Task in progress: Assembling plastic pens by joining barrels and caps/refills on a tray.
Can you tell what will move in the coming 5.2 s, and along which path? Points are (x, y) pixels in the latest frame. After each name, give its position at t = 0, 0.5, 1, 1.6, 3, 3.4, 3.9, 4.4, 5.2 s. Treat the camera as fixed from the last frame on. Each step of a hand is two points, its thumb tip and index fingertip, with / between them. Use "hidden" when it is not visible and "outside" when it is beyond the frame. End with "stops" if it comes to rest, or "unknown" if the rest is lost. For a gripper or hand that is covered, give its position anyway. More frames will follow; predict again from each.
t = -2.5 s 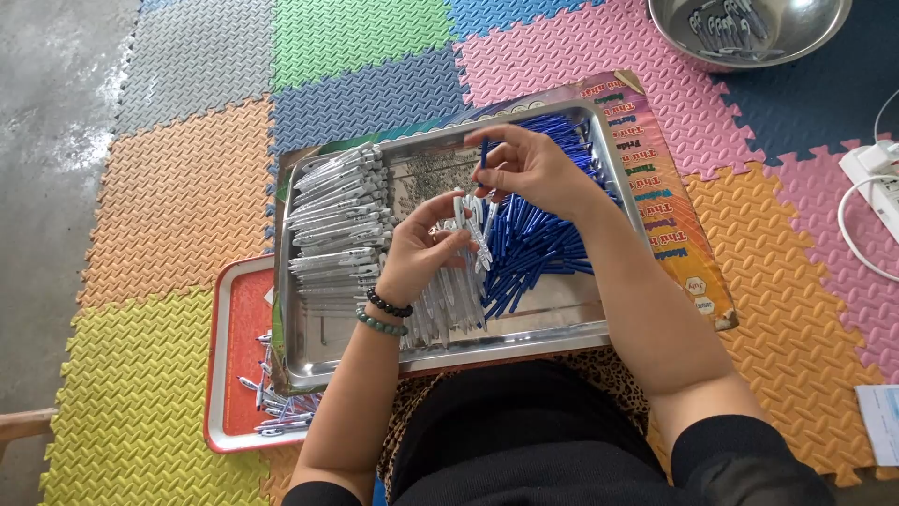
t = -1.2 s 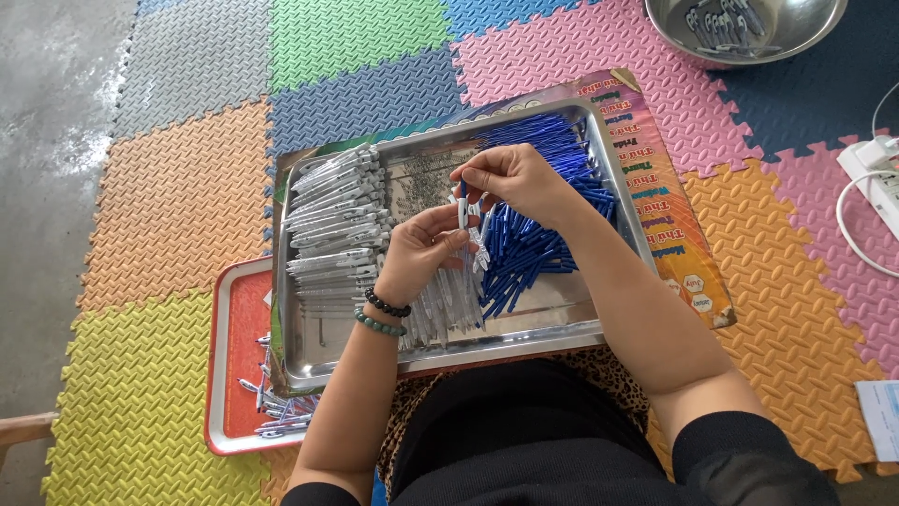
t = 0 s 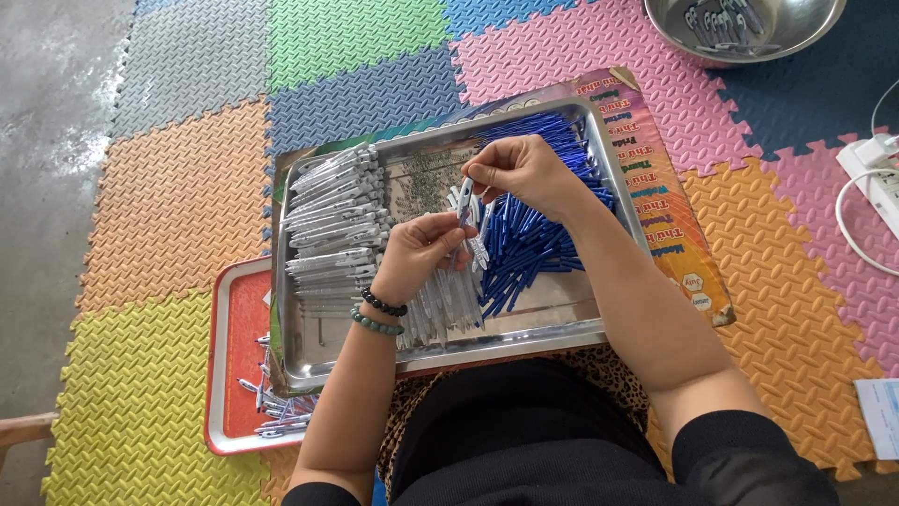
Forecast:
clear pen barrel with white clip: (462, 218) (462, 218) (349, 317) (265, 390) (236, 432) stops
clear pen barrel with white clip: hidden hidden hidden hidden (450, 195) (457, 212) (455, 216) (450, 216) (466, 228)
left hand: (457, 232)/(461, 217) (459, 231)/(461, 217) (406, 218)/(408, 201) (272, 382)/(261, 387) (454, 193)/(447, 160) (453, 205)/(448, 185) (446, 203)/(443, 175) (446, 205)/(441, 175) (461, 218)/(465, 195)
right hand: (470, 170)/(469, 173) (473, 173)/(470, 178) (471, 162)/(472, 158) (480, 182)/(484, 183) (468, 153)/(471, 144) (456, 173)/(455, 162) (477, 163)/(475, 160) (527, 164)/(531, 163) (470, 177)/(468, 178)

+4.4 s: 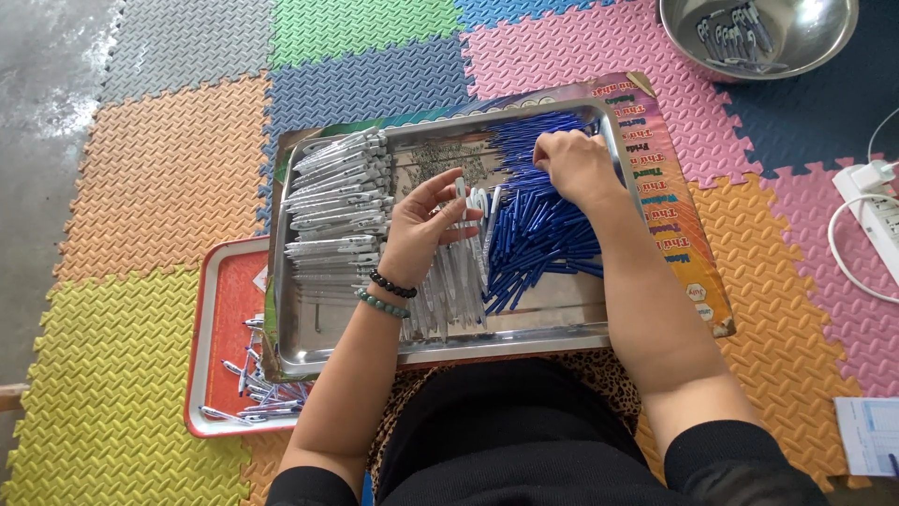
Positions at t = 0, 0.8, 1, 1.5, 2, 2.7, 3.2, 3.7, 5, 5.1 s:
clear pen barrel with white clip: (462, 211) (477, 224) stops
thin blue ink refill: hidden (487, 185) (482, 203) hidden hidden hidden hidden hidden hidden hidden
blue plastic pen tube: hidden hidden hidden hidden (498, 181) (493, 182) (486, 180) (485, 182) (478, 196) (479, 196)
left hand: (459, 199)/(455, 168) (474, 214)/(479, 190) (474, 214)/(479, 190) (461, 204)/(466, 174) (466, 208)/(472, 180) (472, 217)/(480, 188) (473, 219)/(480, 190) (470, 213)/(477, 187) (465, 212)/(467, 185) (465, 212)/(468, 185)
right hand: (538, 164)/(543, 163) (486, 173)/(484, 173) (486, 180)/(475, 178) (527, 205)/(518, 203) (510, 175)/(508, 171) (501, 172)/(496, 168) (490, 168)/(483, 158) (488, 163)/(489, 156) (479, 190)/(480, 187) (479, 189)/(479, 189)

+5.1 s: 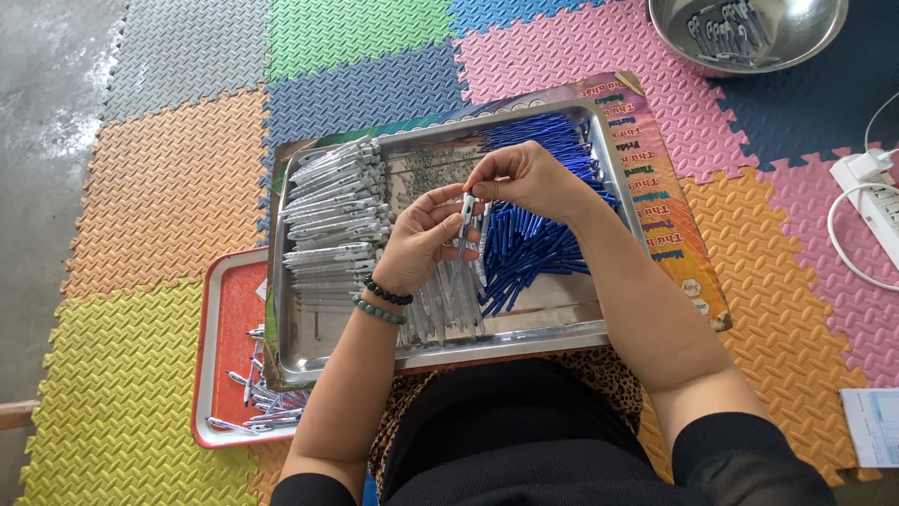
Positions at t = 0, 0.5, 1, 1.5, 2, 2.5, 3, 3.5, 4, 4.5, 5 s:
clear pen barrel with white clip: hidden hidden hidden hidden (434, 218) (462, 216) (464, 222) (463, 221) (457, 221) (459, 221) (465, 233)
thin blue ink refill: hidden hidden hidden hidden hidden hidden hidden hidden (525, 171) (473, 187) (472, 213)
left hand: (456, 214)/(459, 187) (449, 207)/(454, 183) (217, 241)/(177, 210) (264, 349)/(242, 344) (441, 209)/(440, 198) (469, 204)/(464, 191) (463, 204)/(462, 193) (459, 202)/(461, 182) (448, 198)/(458, 184) (453, 203)/(465, 192) (462, 213)/(474, 204)
right hand: (469, 191)/(469, 191) (467, 172)/(467, 180) (484, 165)/(487, 169) (483, 172)/(489, 170) (482, 167)/(479, 165) (475, 154)/(479, 148) (461, 182)/(463, 180) (519, 165)/(521, 162) (539, 165)/(545, 165) (476, 180)/(479, 174) (475, 198)/(476, 191)

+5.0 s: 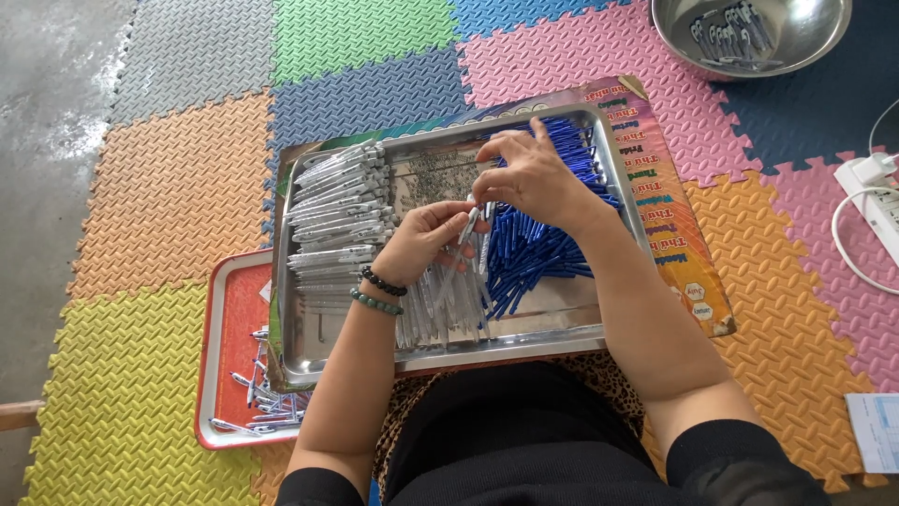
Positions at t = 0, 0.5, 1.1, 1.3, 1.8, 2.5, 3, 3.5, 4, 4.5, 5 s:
blue plastic pen tube: hidden hidden (486, 185) (480, 198) (475, 198) (482, 196) (480, 196) (483, 207) (481, 202) (473, 210) (472, 214)
left hand: (463, 215)/(475, 206) (454, 209)/(463, 182) (452, 208)/(463, 193) (453, 210)/(464, 198) (458, 213)/(469, 201) (467, 216)/(479, 203) (460, 215)/(471, 202) (467, 222)/(478, 210) (469, 222)/(479, 207) (463, 215)/(465, 201) (461, 216)/(458, 204)
right hand: (476, 200)/(477, 193) (492, 202)/(491, 189) (483, 191)/(478, 185) (477, 207)/(473, 198) (477, 194)/(468, 187) (487, 182)/(488, 180) (483, 190)/(486, 187) (486, 199)/(485, 191) (480, 183)/(480, 177) (473, 194)/(469, 199) (472, 202)/(471, 208)

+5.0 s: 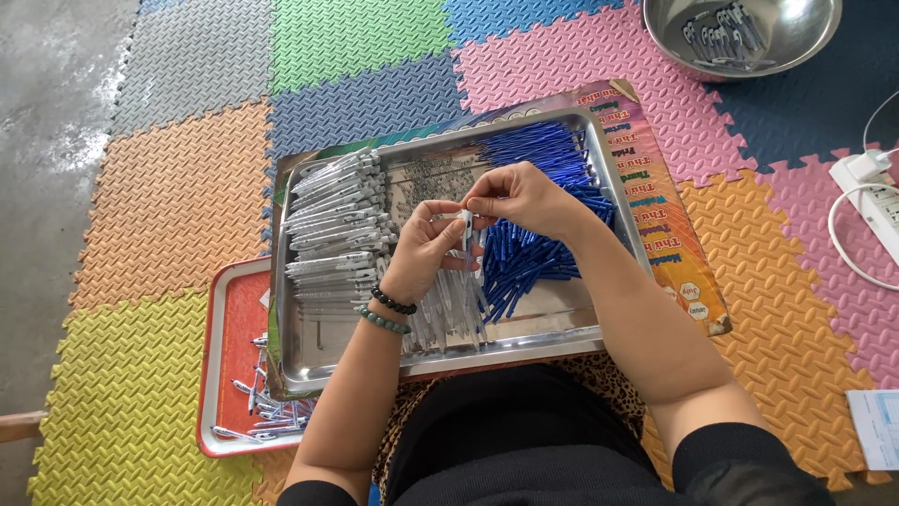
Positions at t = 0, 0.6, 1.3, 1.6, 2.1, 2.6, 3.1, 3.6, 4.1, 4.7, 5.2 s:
clear pen barrel with white clip: (466, 239) (454, 226) (185, 334) (237, 385) hidden hidden hidden hidden hidden hidden hidden
blue plastic pen tube: (468, 216) (449, 197) hidden hidden hidden hidden hidden hidden hidden hidden hidden
clear pen barrel with white clip: hidden hidden hidden hidden hidden hidden (470, 208) (464, 224) (459, 228) (462, 235) (466, 235)
thin blue ink refill: hidden hidden hidden hidden hidden hidden hidden hidden hidden (523, 197) (488, 172)
left hand: (457, 218)/(454, 206) (441, 205)/(440, 185) (135, 313)/(98, 303) (222, 379)/(217, 358) (213, 270)/(194, 249) (503, 210)/(487, 204) (464, 196)/(457, 186) (459, 213)/(460, 199) (458, 217)/(455, 189) (461, 222)/(459, 197) (462, 221)/(464, 205)
right hand: (468, 204)/(467, 210) (590, 142)/(595, 125) (603, 153)/(602, 126) (559, 138)/(567, 122) (489, 188)/(492, 187) (509, 169)/(505, 154) (481, 153)/(486, 142) (463, 187)/(467, 178) (534, 186)/(535, 185) (535, 194)/(540, 190) (502, 172)/(501, 169)

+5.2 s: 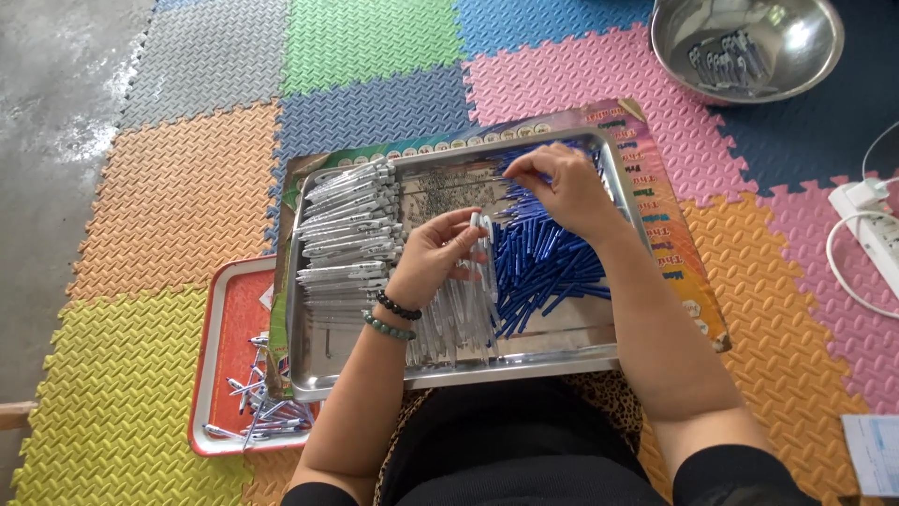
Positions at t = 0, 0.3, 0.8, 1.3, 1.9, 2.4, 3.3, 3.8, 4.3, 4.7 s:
thin blue ink refill: (500, 180) (497, 204) (491, 227) hidden hidden hidden hidden hidden hidden hidden
blue plastic pen tube: hidden hidden hidden (567, 198) (524, 196) (497, 217) (480, 209) (481, 221) stops
left hand: (472, 227)/(475, 211) (478, 231)/(483, 214) (481, 244)/(488, 230) (469, 224)/(473, 198) (480, 233)/(486, 216) (481, 240)/(487, 225) (475, 229)/(481, 218) stops
right hand: (514, 180)/(513, 178) (500, 193)/(504, 190) (483, 219)/(481, 216) (576, 203)/(565, 195) (515, 205)/(515, 196) (502, 216)/(498, 207) (481, 193)/(479, 196) (476, 205)/(473, 209) stops

